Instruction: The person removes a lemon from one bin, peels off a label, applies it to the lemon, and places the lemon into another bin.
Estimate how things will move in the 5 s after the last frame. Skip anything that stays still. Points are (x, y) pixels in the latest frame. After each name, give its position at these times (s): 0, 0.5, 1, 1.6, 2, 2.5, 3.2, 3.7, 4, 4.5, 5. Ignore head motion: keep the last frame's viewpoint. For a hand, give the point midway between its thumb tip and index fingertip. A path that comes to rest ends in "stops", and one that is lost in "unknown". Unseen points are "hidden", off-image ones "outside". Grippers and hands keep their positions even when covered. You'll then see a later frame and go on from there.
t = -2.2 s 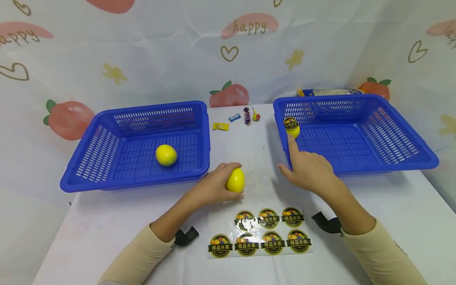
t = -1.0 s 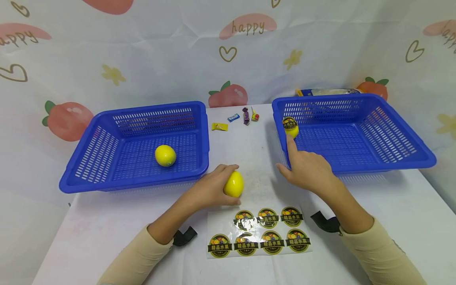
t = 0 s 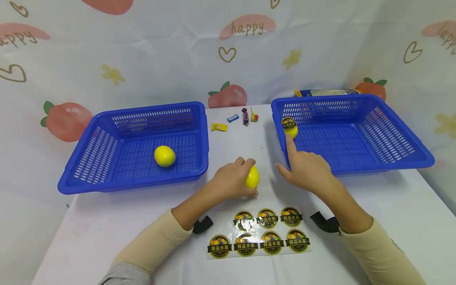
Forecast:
yellow lemon: (250, 177) (247, 177) (244, 177) (240, 178) stops
left hand: (255, 179) (253, 178) (251, 178) (245, 178) (241, 179) (227, 194) (239, 222) (241, 227) stops

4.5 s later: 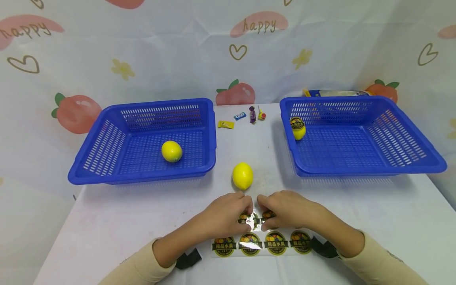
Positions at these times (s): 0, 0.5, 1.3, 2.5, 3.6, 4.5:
round black and gold label: (249, 221) (249, 221) (249, 224) (248, 213) (244, 181) (243, 168)
left hand: (247, 225) (247, 223) (248, 226) (250, 217) (243, 180) (236, 173)
right hand: (263, 224) (262, 224) (263, 223) (263, 223) (256, 197) (252, 174)

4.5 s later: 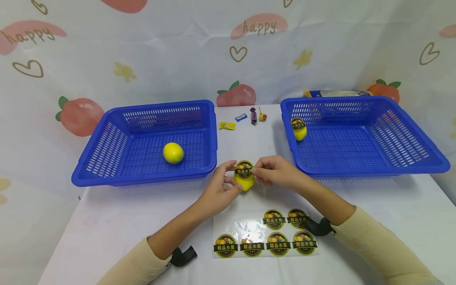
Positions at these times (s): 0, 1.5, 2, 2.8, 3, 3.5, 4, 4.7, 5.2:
left hand: (237, 174) (240, 170) (237, 171) (235, 172) (234, 173) (230, 177) (225, 182) (210, 167) (210, 167)
right hand: (253, 175) (252, 178) (252, 179) (255, 180) (255, 180) (244, 174) (238, 175) stops

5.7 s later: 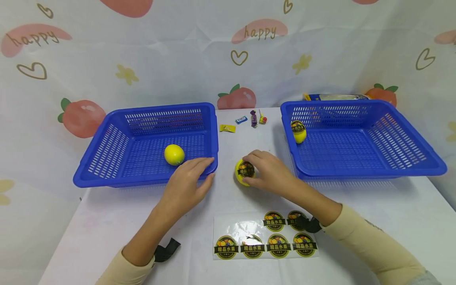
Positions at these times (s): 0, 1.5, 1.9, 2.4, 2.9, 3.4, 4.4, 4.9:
yellow lemon: (245, 173) (298, 129) (306, 136) (304, 150) stops
round black and gold label: (247, 169) (303, 126) (310, 133) (305, 146) stops
left hand: (212, 168) (212, 167) (212, 168) (213, 168) (212, 168) (206, 163) (178, 155) (180, 153)
right hand: (241, 172) (300, 128) (306, 135) (301, 150) (300, 149) (300, 148) (286, 157) (286, 156)

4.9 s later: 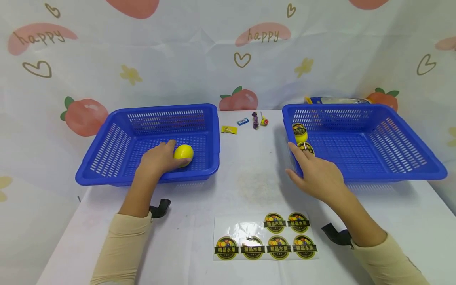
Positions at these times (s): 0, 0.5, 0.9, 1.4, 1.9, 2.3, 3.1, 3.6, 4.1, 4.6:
yellow lemon: (183, 154) (184, 159) (184, 159) (185, 154) (196, 145) (217, 150) (261, 180) (258, 180) (257, 178) (261, 178)
left hand: (181, 153) (185, 158) (185, 159) (186, 155) (198, 148) (220, 153) (264, 182) stops

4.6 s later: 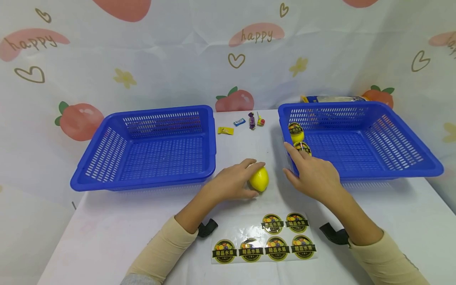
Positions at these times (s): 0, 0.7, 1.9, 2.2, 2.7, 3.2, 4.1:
left hand: (260, 181) (258, 183) (271, 226) (270, 229) (270, 228) (272, 227) (273, 224)
right hand: (284, 158) (285, 160) (289, 225) stops

